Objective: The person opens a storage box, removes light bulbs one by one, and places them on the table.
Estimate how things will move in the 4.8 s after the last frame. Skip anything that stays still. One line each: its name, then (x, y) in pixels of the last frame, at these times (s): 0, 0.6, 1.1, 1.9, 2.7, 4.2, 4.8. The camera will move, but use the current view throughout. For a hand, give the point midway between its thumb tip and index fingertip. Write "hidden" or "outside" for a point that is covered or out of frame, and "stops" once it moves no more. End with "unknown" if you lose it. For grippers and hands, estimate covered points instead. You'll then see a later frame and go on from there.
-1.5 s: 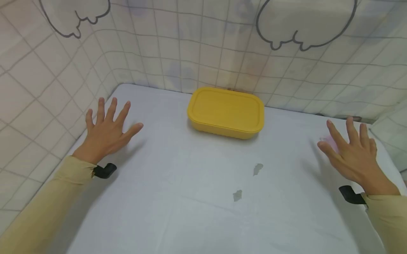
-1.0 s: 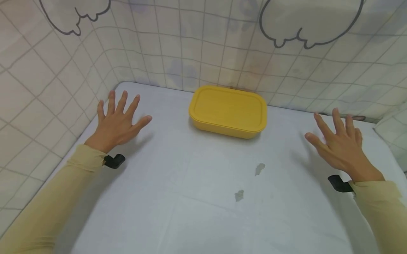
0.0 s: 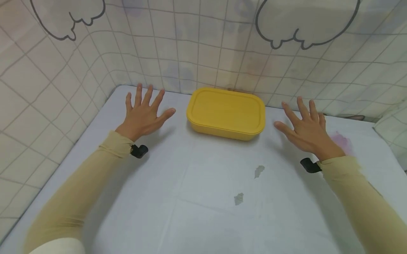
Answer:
yellow plastic storage box: (225, 131) (225, 131) (225, 131) (224, 131) (225, 131) (224, 149) (223, 161)
yellow plastic lid: (226, 110) (226, 110) (226, 110) (226, 110) (226, 110) (226, 126) (225, 137)
right hand: (276, 113) (261, 106) (254, 104) (252, 109) (252, 112) (254, 129) (255, 140)

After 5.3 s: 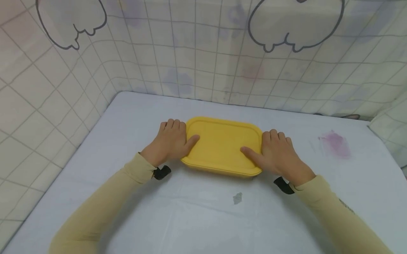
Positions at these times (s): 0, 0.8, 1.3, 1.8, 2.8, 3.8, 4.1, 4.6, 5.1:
yellow plastic storage box: (221, 171) (220, 182) (220, 184) stops
yellow plastic lid: (223, 146) (222, 156) stops
left hand: (189, 137) (186, 148) (187, 149) (187, 148) (185, 135) (184, 141) stops
right hand: (253, 149) (254, 158) (255, 161) (254, 159) (259, 147) (259, 155) stops

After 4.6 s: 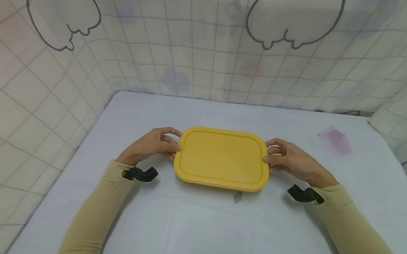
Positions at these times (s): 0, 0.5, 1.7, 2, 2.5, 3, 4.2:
yellow plastic lid: (221, 158) (222, 158) (222, 159) (221, 159) (220, 159) (221, 157) (220, 148)
left hand: (182, 142) (182, 142) (182, 144) (182, 143) (181, 143) (181, 143) (179, 133)
right hand: (259, 153) (259, 154) (260, 155) (260, 153) (261, 153) (261, 152) (261, 142)

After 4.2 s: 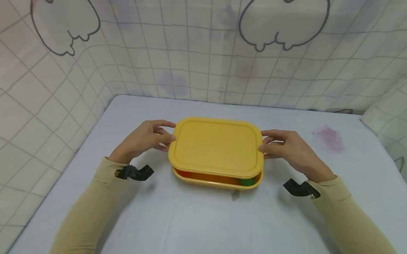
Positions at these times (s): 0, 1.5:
yellow plastic lid: (216, 147) (219, 110)
left hand: (177, 133) (180, 101)
right hand: (256, 140) (258, 107)

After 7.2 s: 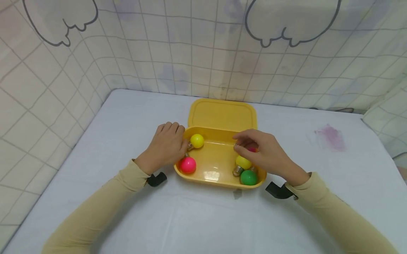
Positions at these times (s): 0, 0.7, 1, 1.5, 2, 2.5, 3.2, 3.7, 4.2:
right hand: (233, 145) (214, 153) (206, 153) (201, 156) (197, 158) (196, 157) (195, 154) (193, 158) (190, 159)

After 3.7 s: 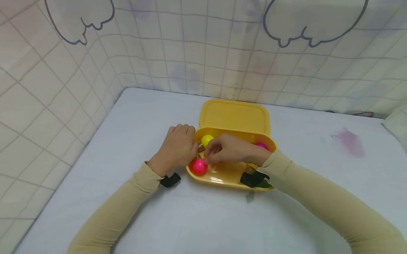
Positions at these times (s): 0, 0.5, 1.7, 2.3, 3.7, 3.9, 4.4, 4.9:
pink light bulb: (199, 166) (199, 166) (199, 166) (201, 171) (209, 171) (214, 166) (220, 164) (225, 161)
right hand: (206, 159) (202, 160) (197, 162) (198, 165) (205, 165) (209, 162) (216, 159) (221, 156)

